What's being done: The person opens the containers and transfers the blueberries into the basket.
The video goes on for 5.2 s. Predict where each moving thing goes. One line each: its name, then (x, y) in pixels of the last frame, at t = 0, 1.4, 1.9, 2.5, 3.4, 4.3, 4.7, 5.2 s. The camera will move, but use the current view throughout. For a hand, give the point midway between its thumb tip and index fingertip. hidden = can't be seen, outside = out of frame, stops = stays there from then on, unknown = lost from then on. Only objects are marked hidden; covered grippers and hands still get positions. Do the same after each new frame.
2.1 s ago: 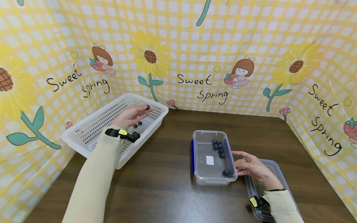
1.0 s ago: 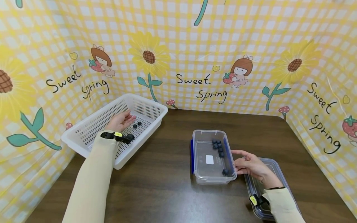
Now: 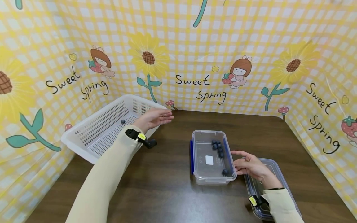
blueberry: (225, 172) (225, 172) (225, 172) (225, 170) (225, 166) (204, 129) (183, 117) (155, 112)
left hand: (165, 111) (216, 160) (219, 169) (222, 177) (220, 162) (196, 128) (176, 116) (150, 111)

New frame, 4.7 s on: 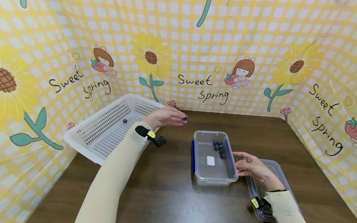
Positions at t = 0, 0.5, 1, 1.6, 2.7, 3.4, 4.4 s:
blueberry: (186, 117) (158, 112) (141, 115) (134, 117) hidden hidden hidden
left hand: (179, 116) (152, 110) (135, 113) (130, 116) (160, 110) (198, 133) (216, 155)

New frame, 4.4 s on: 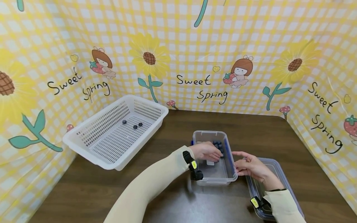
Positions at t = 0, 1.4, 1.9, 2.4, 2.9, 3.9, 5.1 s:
blueberry: hidden (227, 155) (223, 146) (203, 129) (183, 118) (139, 111) (152, 123)
left hand: (215, 155) (222, 153) (215, 143) (197, 128) (177, 117) (135, 110) (138, 112)

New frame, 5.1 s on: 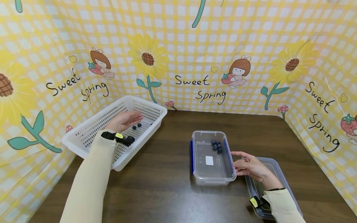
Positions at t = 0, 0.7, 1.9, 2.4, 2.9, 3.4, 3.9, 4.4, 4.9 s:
blueberry: (219, 151) (219, 151) (219, 151) (219, 151) (222, 154) (223, 155) (221, 149) (207, 134) (178, 113)
left hand: (136, 113) (174, 115) (211, 144) (213, 147) (217, 152) (219, 153) (216, 147) (201, 132) (173, 112)

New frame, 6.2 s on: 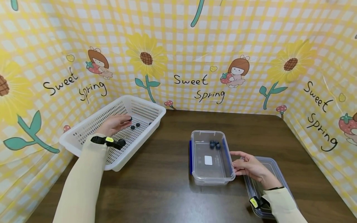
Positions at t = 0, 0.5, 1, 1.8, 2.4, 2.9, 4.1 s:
blueberry: (130, 119) (145, 124) stops
left hand: (126, 117) (125, 118) (139, 112) (192, 123) (206, 139) (206, 143) (210, 144)

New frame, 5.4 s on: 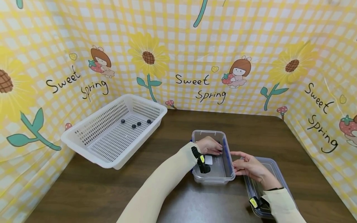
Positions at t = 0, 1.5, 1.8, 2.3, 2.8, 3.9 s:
blueberry: (220, 152) (187, 115) (169, 108) (142, 112) (137, 126) hidden
left hand: (216, 148) (181, 115) (162, 107) (138, 111) (130, 116) (170, 111)

